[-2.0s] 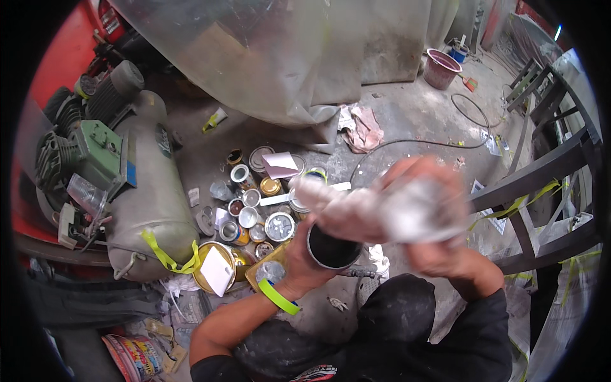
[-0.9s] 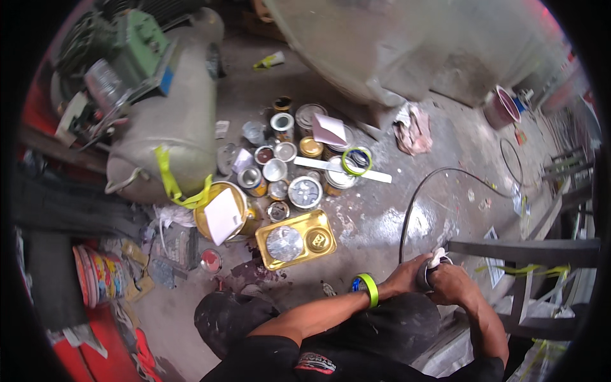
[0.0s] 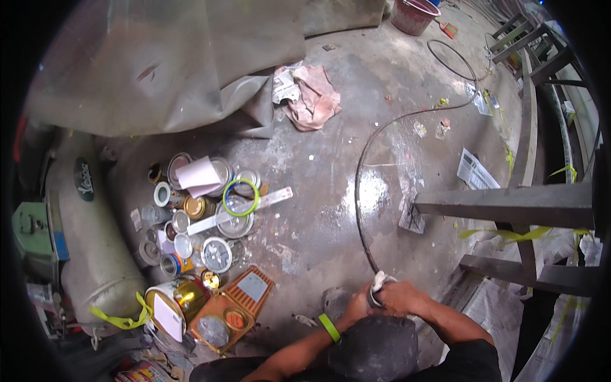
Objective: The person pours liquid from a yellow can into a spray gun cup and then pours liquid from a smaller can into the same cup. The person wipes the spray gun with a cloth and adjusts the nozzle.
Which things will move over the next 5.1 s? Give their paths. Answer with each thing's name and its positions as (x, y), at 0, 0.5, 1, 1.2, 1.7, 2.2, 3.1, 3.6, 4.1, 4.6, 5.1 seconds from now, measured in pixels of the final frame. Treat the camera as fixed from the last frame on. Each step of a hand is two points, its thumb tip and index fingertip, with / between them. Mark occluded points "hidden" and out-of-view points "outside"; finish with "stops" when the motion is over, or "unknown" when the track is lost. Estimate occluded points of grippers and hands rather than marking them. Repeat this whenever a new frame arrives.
stained white rag: (380, 280) (377, 283) (378, 260) (374, 267) (361, 294) (231, 199) (237, 198) stops
grey spray gun with cup: (378, 294) (374, 298) (369, 275) (386, 291) (340, 264) (302, 270) (480, 224) (434, 228) (446, 262) (424, 169) (392, 211)
black air hose: (374, 134) (374, 134) (374, 134) (374, 134) (374, 134) (374, 134) (356, 170) (368, 190) (408, 207) (387, 270) (440, 154)
left hand: (387, 308)/(378, 280) (385, 313)/(372, 279) (372, 300)/(363, 261) (377, 312)/(373, 274) (341, 290)/(319, 255) (319, 286)/(304, 261) (342, 266)/(332, 255) (352, 267)/(344, 256) (373, 317)/(367, 314) (376, 315)/(373, 312) (319, 254)/(322, 251)
right hand: (373, 313)/(383, 303) (384, 317)/(386, 309) (383, 308)/(373, 287) (396, 321)/(397, 307) (347, 337)/(344, 309) (235, 231)/(239, 190) (466, 247)/(439, 205) (411, 284)/(417, 269) (409, 294)/(418, 279) (396, 205)/(376, 207) (363, 246)/(349, 248)

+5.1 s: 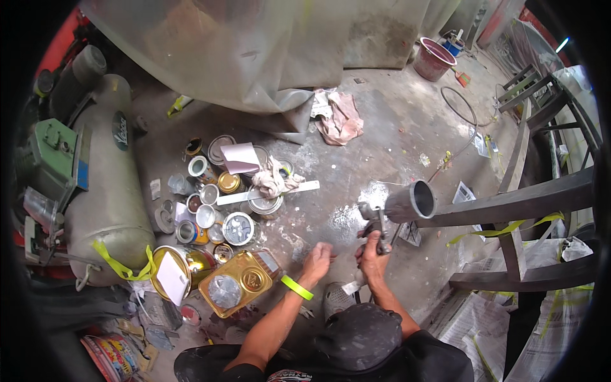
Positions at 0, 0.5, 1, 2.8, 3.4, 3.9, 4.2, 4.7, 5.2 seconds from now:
grey spray gun with cup: (399, 208) (422, 209) (387, 206) hidden (281, 254) (281, 254) (287, 245) (293, 236) (312, 254)
black air hose: (439, 169) (439, 169) (446, 161) (400, 207) stops
round grey cup lid: (224, 291) (224, 291) (224, 291) (224, 291) (229, 291) (223, 232) (246, 231) (213, 221) (284, 245)
left hand: (330, 247)/(332, 247) (369, 259)/(378, 258) (360, 271)/(359, 262) (196, 342)/(192, 326) (196, 323)/(196, 318) (230, 279)/(179, 215) (273, 263)/(223, 200) (208, 221)/(207, 191) (294, 262)/(291, 220)
right hand: (374, 230)/(360, 237) (397, 234)/(382, 241) (374, 235)/(358, 235) (237, 285)/(221, 260) (243, 307)/(211, 294) (215, 202)/(219, 225) (254, 198)/(237, 214) (297, 258)/(305, 250) (321, 292)/(312, 265)

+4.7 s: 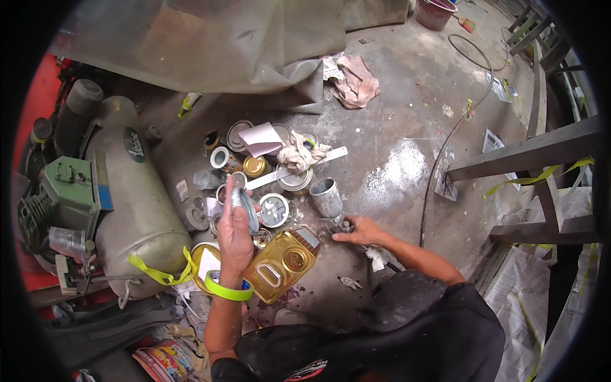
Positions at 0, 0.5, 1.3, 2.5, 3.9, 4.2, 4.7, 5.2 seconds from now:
stained white rag: (300, 153) (300, 153) (300, 153) (329, 135) (324, 269) (321, 269) (294, 230) (284, 233)
grey spray gun with cup: (329, 208) (351, 224) (357, 249) (331, 213) stops
round grey cup lid: (245, 208) (321, 219) hidden (325, 190) stops
rectangular gold can: (282, 265) (282, 265) (282, 265) (290, 263) (286, 303) (284, 303) (281, 268) (268, 270)
left hand: (238, 209)/(232, 179) (335, 234)/(324, 192) (360, 226)/(343, 186) (294, 294)/(244, 265) (289, 319)/(258, 265) (288, 320)/(258, 266) (287, 297)/(249, 260) (230, 299)/(226, 279)
right hand: (337, 230)/(343, 221) (365, 261)/(353, 234) (352, 256)/(351, 246) (326, 148)/(323, 139) (320, 267)/(313, 258) (317, 269)/(307, 259) (299, 237)/(287, 227) (290, 238)/(278, 227)

